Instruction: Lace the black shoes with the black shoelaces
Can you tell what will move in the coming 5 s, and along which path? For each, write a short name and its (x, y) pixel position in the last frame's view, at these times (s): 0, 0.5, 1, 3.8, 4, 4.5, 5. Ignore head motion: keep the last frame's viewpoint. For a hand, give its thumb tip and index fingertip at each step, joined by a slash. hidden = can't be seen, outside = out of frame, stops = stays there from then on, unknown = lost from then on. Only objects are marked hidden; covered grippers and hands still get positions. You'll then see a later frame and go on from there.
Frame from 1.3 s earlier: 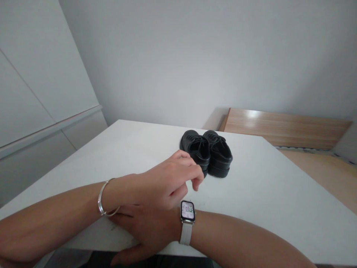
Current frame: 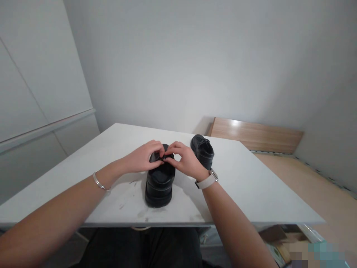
black leather shoe: (160, 177) (159, 170) stops
black shoelace: (163, 157) (164, 150) (163, 154) (169, 151) (165, 150) (163, 149) (166, 150)
left hand: (164, 160)/(162, 157) (163, 155)/(162, 152) (149, 137)/(154, 154) (159, 147)/(159, 145) (158, 150)/(158, 148) (158, 147)/(156, 148) (160, 151)/(157, 151)
right hand: (165, 158)/(163, 156) (164, 150)/(162, 151) (171, 147)/(166, 149) (245, 141)/(239, 136) (176, 142)/(170, 144) (168, 146)/(168, 148) (171, 143)/(169, 147)

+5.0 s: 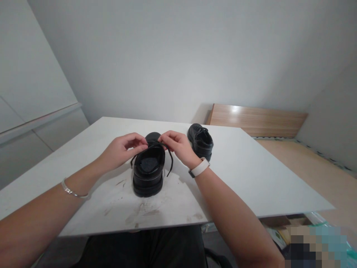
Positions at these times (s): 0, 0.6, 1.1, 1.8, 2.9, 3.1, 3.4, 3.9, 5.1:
left hand: (149, 146)/(146, 146) (146, 141)/(145, 143) (139, 134)/(138, 130) (142, 144)/(140, 147) (149, 144)/(151, 141) (149, 144)/(149, 142) (148, 145)/(147, 146) (147, 145)/(144, 139) (133, 127)/(129, 133)
right hand: (161, 136)/(160, 141) (161, 138)/(162, 142) (167, 131)/(165, 132) (166, 145)/(167, 145) (163, 142)/(164, 142) (163, 141)/(164, 142) (164, 138)/(166, 138) (163, 142)/(163, 139) (178, 129)/(182, 132)

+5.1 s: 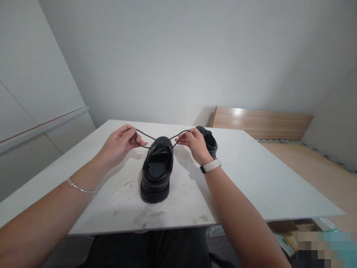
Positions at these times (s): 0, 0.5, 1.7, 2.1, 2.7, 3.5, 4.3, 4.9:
black shoelace: (162, 145) (162, 140) (164, 146) (162, 145) (164, 127) (149, 130) (112, 167) (78, 173)
left hand: (140, 129)/(136, 135) (122, 125)/(131, 146) (153, 139)/(152, 140) (150, 149)/(151, 149) (132, 130)/(127, 131) (140, 124)/(141, 128) (133, 151)/(126, 150) (161, 145)/(161, 148)
right hand: (183, 132)/(186, 134) (191, 123)/(186, 134) (173, 132)/(176, 144) (176, 146)/(176, 144) (194, 124)/(194, 127) (169, 127)/(169, 129) (155, 162)/(156, 147) (165, 142)/(160, 141)

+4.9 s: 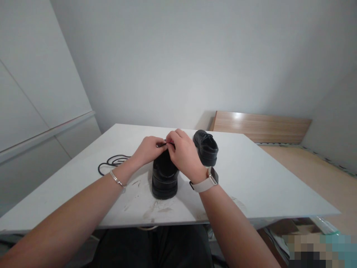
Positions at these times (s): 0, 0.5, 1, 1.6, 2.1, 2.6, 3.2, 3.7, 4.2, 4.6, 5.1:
black leather shoe: (165, 173) (164, 173) (165, 174) (166, 174) (166, 174) (167, 160) (168, 162) (168, 169) (158, 143) (127, 129) (127, 135)
black leather shoe: (206, 147) (206, 147) (206, 147) (206, 147) (206, 147) (206, 147) (206, 147) (202, 146) (203, 145) (205, 144) (198, 150)
gray insole: hidden hidden hidden (170, 148) (141, 146) (100, 108) (116, 164) (123, 162) stops
left hand: (167, 147)/(166, 150) (172, 142)/(168, 145) (171, 142)/(166, 145) (162, 136)/(158, 151) (129, 150)/(127, 148) (99, 155)/(95, 137) (103, 173)/(105, 166) (172, 186)/(167, 170) (151, 151)/(140, 148) (124, 132)/(118, 129) (125, 130)/(122, 124)
right hand: (170, 144)/(167, 143) (159, 173)/(159, 171) (161, 164)/(163, 166) (174, 135)/(177, 136) (123, 186)/(115, 185) (158, 178)/(153, 178) (157, 185)/(154, 167) (201, 146)/(204, 138) (201, 151)/(201, 145) (201, 151)/(201, 145) (189, 153)/(185, 150)

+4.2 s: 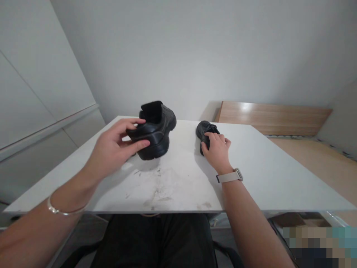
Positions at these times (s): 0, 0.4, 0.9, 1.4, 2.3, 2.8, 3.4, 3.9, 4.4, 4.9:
black leather shoe: (155, 131) (127, 120) (126, 125) stops
black leather shoe: (206, 136) (208, 134) (200, 141) (173, 161) (170, 157) stops
black shoelace: (210, 128) (210, 128) hidden hidden (166, 141) (167, 139) (167, 139) (169, 139) (169, 143) (174, 142)
left hand: (149, 141)/(138, 138) (125, 123)/(119, 120) (124, 120)/(121, 114) (171, 144)/(174, 140) (167, 143)/(166, 135) (166, 140)/(169, 138) (165, 138)/(165, 139) (169, 143)/(170, 141) (168, 145)/(165, 144) (161, 135)/(159, 149)
right hand: (205, 142)/(204, 136) (205, 142)/(205, 136) (191, 144)/(187, 141) (164, 136)/(164, 138) (170, 140)/(170, 138) (170, 140)/(168, 139) (166, 140)/(167, 140) (173, 133)/(171, 136) (172, 142)/(171, 140) (196, 118)/(188, 141)

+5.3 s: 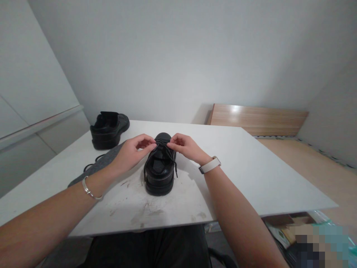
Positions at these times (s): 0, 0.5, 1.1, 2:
left hand: (157, 145)/(155, 144) (155, 143)/(154, 144) (154, 142)/(153, 143) (153, 139)/(149, 141)
right hand: (166, 146)/(171, 146) (168, 141)/(170, 143) (171, 142)/(170, 143) (168, 138)/(172, 141)

